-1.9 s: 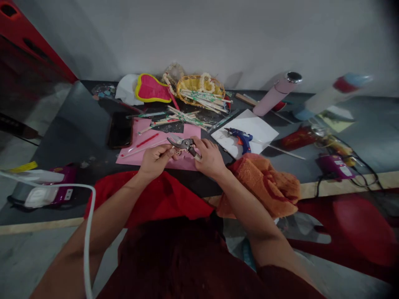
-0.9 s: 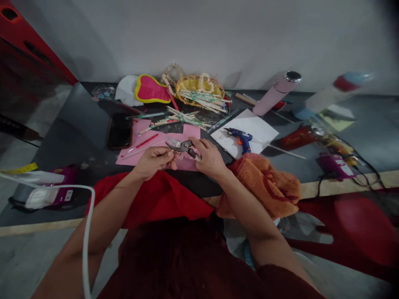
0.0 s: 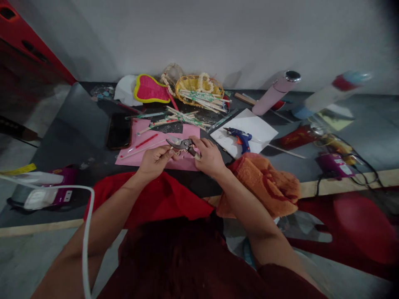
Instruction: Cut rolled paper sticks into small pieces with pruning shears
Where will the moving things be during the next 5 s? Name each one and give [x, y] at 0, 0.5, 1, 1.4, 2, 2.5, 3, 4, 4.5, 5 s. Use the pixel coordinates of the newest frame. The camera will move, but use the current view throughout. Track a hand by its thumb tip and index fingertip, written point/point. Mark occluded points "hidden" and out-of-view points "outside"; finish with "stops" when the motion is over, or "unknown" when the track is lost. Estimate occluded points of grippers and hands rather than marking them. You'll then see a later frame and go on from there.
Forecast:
pruning shears: [185, 145] [186, 145] [186, 146] [185, 146] [186, 147] [186, 153] [187, 146] [193, 139] [204, 136] [205, 140]
rolled paper stick: [170, 149] [169, 148] [169, 148] [169, 148] [171, 149] [170, 158] [171, 149] [170, 145] [175, 149] [173, 147]
left hand: [174, 151]/[178, 159] [174, 151]/[174, 148] [172, 149]/[177, 152] [172, 150]/[175, 152] [175, 152]/[177, 158] [175, 163]/[176, 170] [175, 152]/[178, 154] [172, 149]/[174, 156] [177, 152]/[177, 159] [176, 150]/[175, 158]
right hand: [195, 153]/[190, 137] [194, 156]/[188, 140] [195, 155]/[190, 137] [193, 155]/[187, 141] [195, 155]/[188, 136] [195, 157]/[185, 140] [193, 154]/[190, 134] [196, 150]/[195, 133] [199, 145]/[207, 129] [200, 147]/[208, 133]

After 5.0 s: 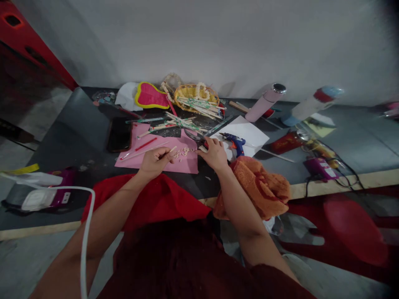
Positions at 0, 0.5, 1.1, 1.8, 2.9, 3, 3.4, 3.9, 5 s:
pruning shears: [202, 144] [193, 140] stops
left hand: [175, 153]/[174, 160] [175, 158]/[179, 157] [172, 156]/[177, 152] [173, 156]/[178, 152] [168, 150]/[170, 148] [168, 149]/[170, 145] [169, 151]/[172, 147] [171, 151]/[173, 148] [173, 153]/[175, 151]
right hand: [197, 151]/[204, 137] [189, 133]/[183, 126] [179, 112]/[175, 112] [175, 113]/[178, 112] [190, 148]/[181, 145] [192, 147]/[182, 144] [193, 150]/[185, 149] [191, 151]/[184, 149] [187, 152]/[185, 150]

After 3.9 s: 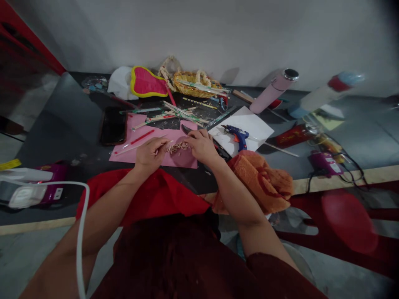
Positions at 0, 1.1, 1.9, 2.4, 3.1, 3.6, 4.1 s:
left hand: [169, 145]/[171, 142] [171, 147]/[173, 145] [171, 148]/[174, 146] [170, 147]/[173, 144] [170, 149]/[174, 148] [172, 149]/[175, 149] [168, 145]/[169, 143]
right hand: [190, 144]/[183, 142] [186, 145]/[184, 143] [189, 143]/[186, 143] [186, 143]/[185, 142] [179, 148]/[178, 146] [177, 148]/[176, 143] [188, 140]/[186, 140]

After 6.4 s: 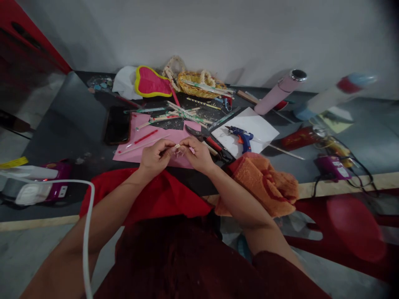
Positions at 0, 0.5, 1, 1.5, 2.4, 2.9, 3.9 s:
pruning shears: [202, 138] [202, 138] [202, 138] [202, 138] [219, 120] [207, 124] [178, 140]
rolled paper stick: [175, 147] [175, 147] [175, 147] [171, 143] [172, 144] [165, 137] [161, 137]
left hand: [175, 149]/[175, 147] [174, 150]/[174, 150] [174, 150]/[174, 150] [171, 146]/[171, 145] [172, 147]/[172, 147] [167, 139]/[166, 141] [164, 137]/[164, 139]
right hand: [180, 147]/[179, 149] [180, 148]/[179, 150] [179, 147]/[178, 150] [194, 141]/[191, 139] [213, 124]/[213, 126] [206, 145]/[208, 137] [190, 153]/[183, 143]

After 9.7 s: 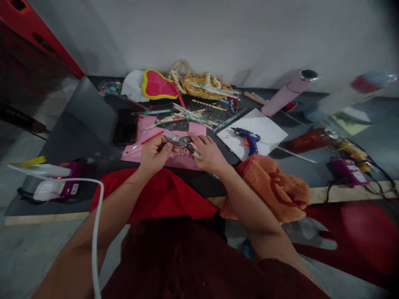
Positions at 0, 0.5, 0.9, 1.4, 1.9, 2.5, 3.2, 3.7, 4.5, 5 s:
right hand: [192, 154]/[188, 134] [193, 152]/[188, 136] [194, 153]/[189, 132] [194, 151]/[188, 134] [193, 149]/[193, 135] [192, 152]/[191, 146] [192, 153]/[188, 142] [191, 153]/[188, 142] [191, 153]/[190, 147] [192, 153]/[190, 134]

